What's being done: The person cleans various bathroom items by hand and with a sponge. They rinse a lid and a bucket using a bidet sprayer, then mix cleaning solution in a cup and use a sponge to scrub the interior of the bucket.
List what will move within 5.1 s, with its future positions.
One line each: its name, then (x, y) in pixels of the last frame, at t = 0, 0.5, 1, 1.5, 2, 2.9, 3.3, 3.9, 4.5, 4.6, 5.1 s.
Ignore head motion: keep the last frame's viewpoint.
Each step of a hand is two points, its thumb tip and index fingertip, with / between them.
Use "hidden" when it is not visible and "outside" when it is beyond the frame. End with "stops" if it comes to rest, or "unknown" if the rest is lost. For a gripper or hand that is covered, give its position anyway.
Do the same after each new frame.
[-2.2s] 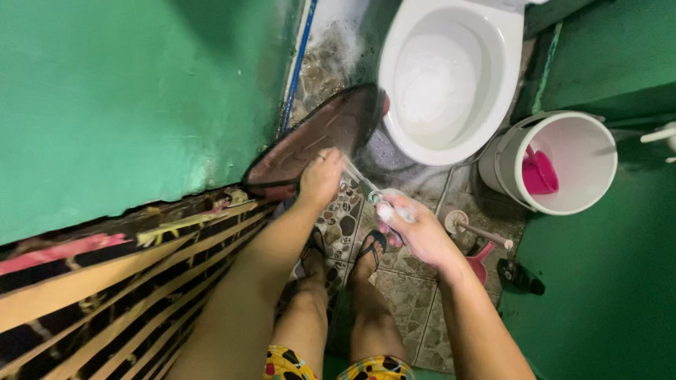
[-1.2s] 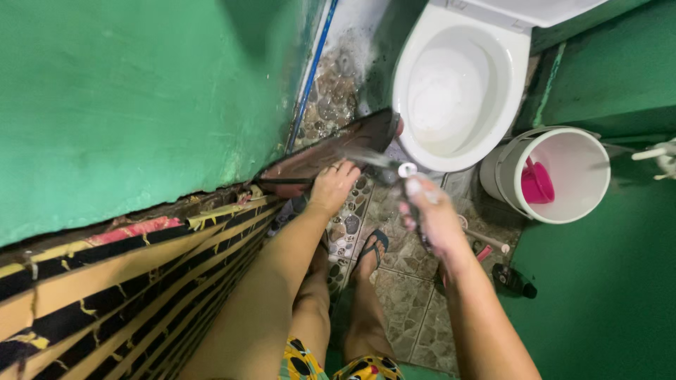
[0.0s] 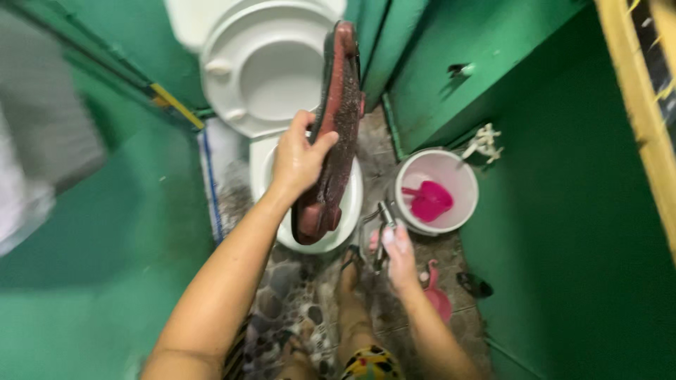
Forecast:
brown plastic lid: (332, 135) (411, 92) (425, 70) (409, 91) (411, 116) stops
chrome bidet sprayer: (383, 230) (413, 158) (436, 135) (434, 143) (402, 174) (369, 253) (372, 272) (303, 318) (286, 307) (276, 300) (284, 322)
left hand: (334, 136)/(318, 127) (423, 78)/(414, 70) (452, 75)/(444, 67) (430, 108)/(421, 100) (358, 177)/(355, 178) (274, 288)/(270, 286) (243, 338)/(240, 336) (269, 344)/(267, 341) (263, 356)/(260, 354) stops
right hand: (388, 231)/(383, 228) (416, 158)/(410, 155) (440, 133)/(429, 134) (442, 141)/(429, 141) (400, 171)/(396, 179) (366, 255)/(364, 252) (368, 267)/(366, 265) (297, 325)/(298, 307) (281, 317)/(283, 296) (273, 310)/(277, 288) (280, 329)/(283, 308)

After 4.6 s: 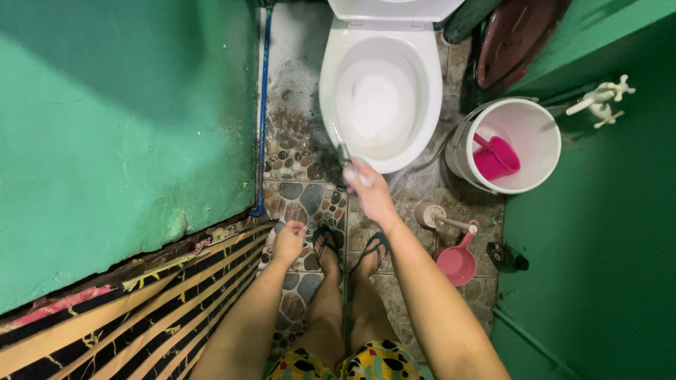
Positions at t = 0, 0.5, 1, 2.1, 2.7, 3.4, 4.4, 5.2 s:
chrome bidet sprayer: (349, 167) (350, 190) (405, 201) (426, 180) (503, 216) (509, 200) (555, 168) (473, 82)
left hand: (304, 228)/(301, 227) (302, 228)/(300, 227) (316, 226)/(312, 225) (344, 224)/(340, 223) (405, 194)/(398, 193) (409, 205)/(402, 203) (531, 189)/(515, 194) (473, 82)/(462, 99)
right hand: (346, 173)/(349, 158) (348, 193)/(350, 179) (404, 202)/(404, 194) (429, 192)/(427, 178) (507, 213)/(497, 212) (516, 192)/(507, 196) (573, 171)/(560, 157) (467, 49)/(456, 51)

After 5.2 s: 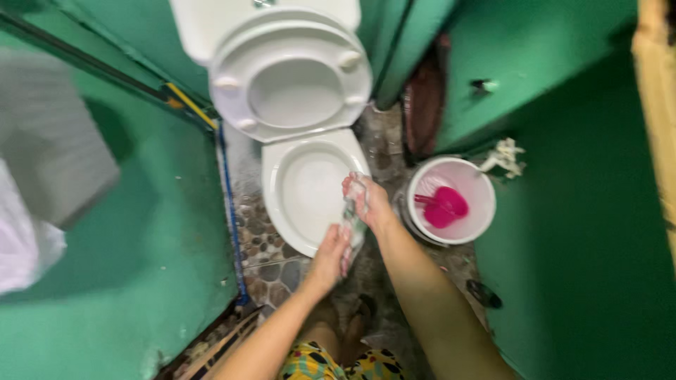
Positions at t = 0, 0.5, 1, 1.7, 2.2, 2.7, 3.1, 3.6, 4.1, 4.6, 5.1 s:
chrome bidet sprayer: (350, 224) (318, 202) (313, 194) (317, 198) (322, 201) (320, 201) (322, 207) (325, 213) (331, 214) (386, 143) (504, 52)
left hand: (346, 229)/(347, 235) (317, 201)/(327, 217) (313, 194)/(322, 206) (317, 198)/(325, 213) (321, 203)/(328, 216) (318, 204)/(325, 215) (320, 206)/(329, 214) (325, 210)/(333, 222) (331, 212)/(338, 222) (388, 147)/(383, 146) (397, 148)/(392, 151)
right hand: (358, 172)/(351, 173) (322, 168)/(325, 174) (328, 164)/(325, 174) (328, 161)/(328, 174) (317, 169)/(322, 175) (323, 186)/(317, 189) (322, 180)/(318, 183) (327, 191)/(325, 203) (329, 194)/(322, 194) (382, 171)/(389, 151) (476, 72)/(496, 66)

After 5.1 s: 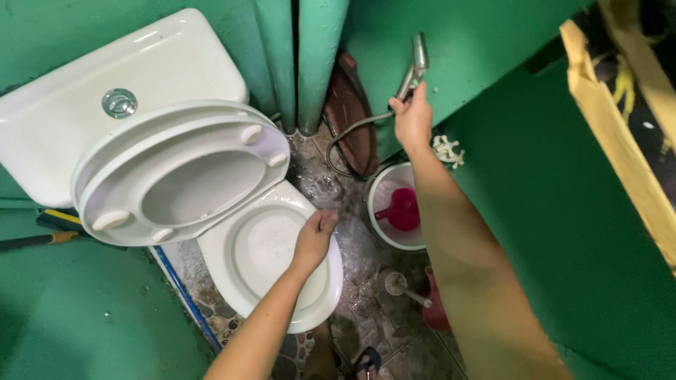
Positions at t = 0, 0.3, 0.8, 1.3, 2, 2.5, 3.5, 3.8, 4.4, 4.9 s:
chrome bidet sprayer: (413, 72) (406, 85) (376, 123) stops
blue mesh sponge: hidden hidden hidden outside outside (17, 379) outside outside outside outside
left hand: (335, 216)/(333, 215) (327, 214)/(327, 212) (232, 248)/(236, 242) outside outside outside/(68, 341) outside outside outside outside
right hand: (391, 100)/(410, 87) (396, 106)/(416, 90) (262, 189)/(271, 170) outside outside (90, 338)/(120, 293) outside outside outside outside

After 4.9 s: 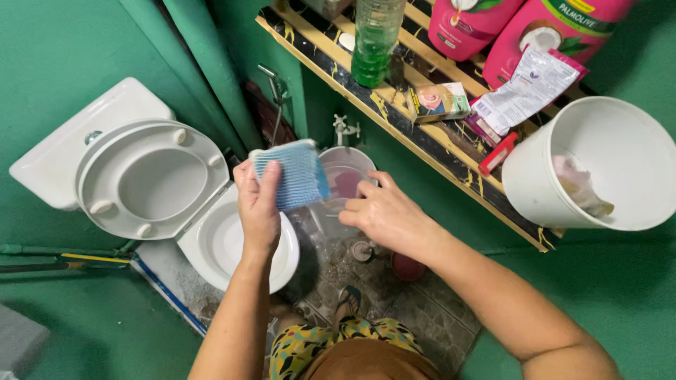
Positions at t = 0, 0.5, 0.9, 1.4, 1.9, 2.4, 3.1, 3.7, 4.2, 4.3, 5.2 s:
blue mesh sponge: (290, 176) (273, 168) (229, 162) (213, 172) (210, 167) (228, 151) (268, 86) (262, 190) (278, 217) (287, 216) (334, 213)
clear plastic cup: (340, 195) (287, 170) (252, 163) (239, 174) (237, 166) (254, 154) (292, 89) (276, 192) (290, 221) (297, 220) (339, 216)
clear bottle of green liquid soap: (375, 40) (375, 40) (284, 29) (266, 96) (288, 91) (313, 83) (390, 5) hidden hidden hidden hidden
pale pink toilet brush with holder: (363, 251) (363, 251) (363, 251) (363, 251) (363, 251) (363, 251) (363, 251) (363, 251) (363, 251) (363, 251) (394, 196)
left hand: (276, 167)/(281, 160) (278, 161)/(269, 163) (243, 163)/(226, 152) (226, 171)/(211, 160) (224, 164)/(209, 150) (240, 151)/(225, 134) (278, 83)/(255, 75) (269, 189)/(256, 186) (283, 217)/(275, 213) (291, 219)/(283, 214) (335, 214)/(329, 209)
right hand: (360, 219)/(352, 220) (331, 124)/(328, 100) (305, 64)/(310, 2) (275, 87)/(254, 97) (299, 81)/(275, 91) (326, 72)/(298, 82) (364, 27)/outside (330, 141)/(363, 109) (343, 227)/(346, 212) (356, 235)/(363, 220) (404, 184)/(412, 175)

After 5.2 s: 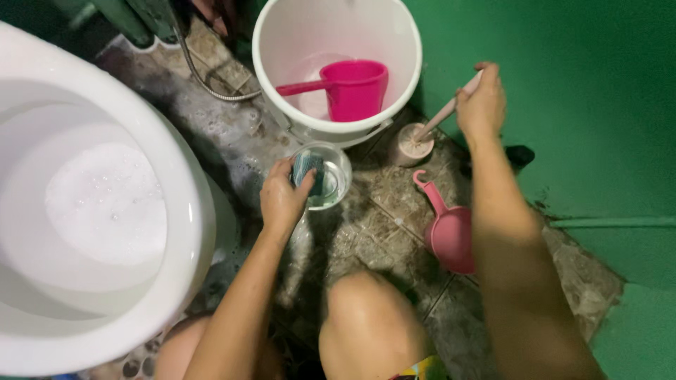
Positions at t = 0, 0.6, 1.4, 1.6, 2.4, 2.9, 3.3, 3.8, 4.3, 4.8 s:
blue mesh sponge: (308, 173) (293, 184) (267, 180) (265, 179) (260, 146) (255, 145) (278, 160) (294, 193) (228, 161) (116, 134)
clear plastic cup: (322, 176) (307, 184) (283, 179) (281, 177) (277, 149) (274, 152) (291, 171) (302, 194) (231, 164) (124, 143)
pale pink toilet brush with holder: (435, 121) (404, 133) stops
magenta water dipper: (353, 90) (353, 90) (333, 88) (308, 96) (264, 90) (289, 87) (300, 116) stops
left hand: (313, 173)/(299, 163) (297, 181)/(280, 174) (266, 181)/(255, 169) (263, 180)/(253, 167) (247, 146)/(245, 139) (244, 151)/(244, 138) (265, 172)/(271, 154) (300, 206)/(279, 184) outside unknown
right hand: (459, 93)/(479, 68) (389, 130)/(405, 123) (338, 124)/(344, 92) (324, 111)/(332, 102) (344, 145)/(355, 121) (336, 131)/(345, 117) (320, 174)/(330, 174) (322, 185)/(318, 192) (249, 139)/(251, 136) (127, 107)/(145, 119)

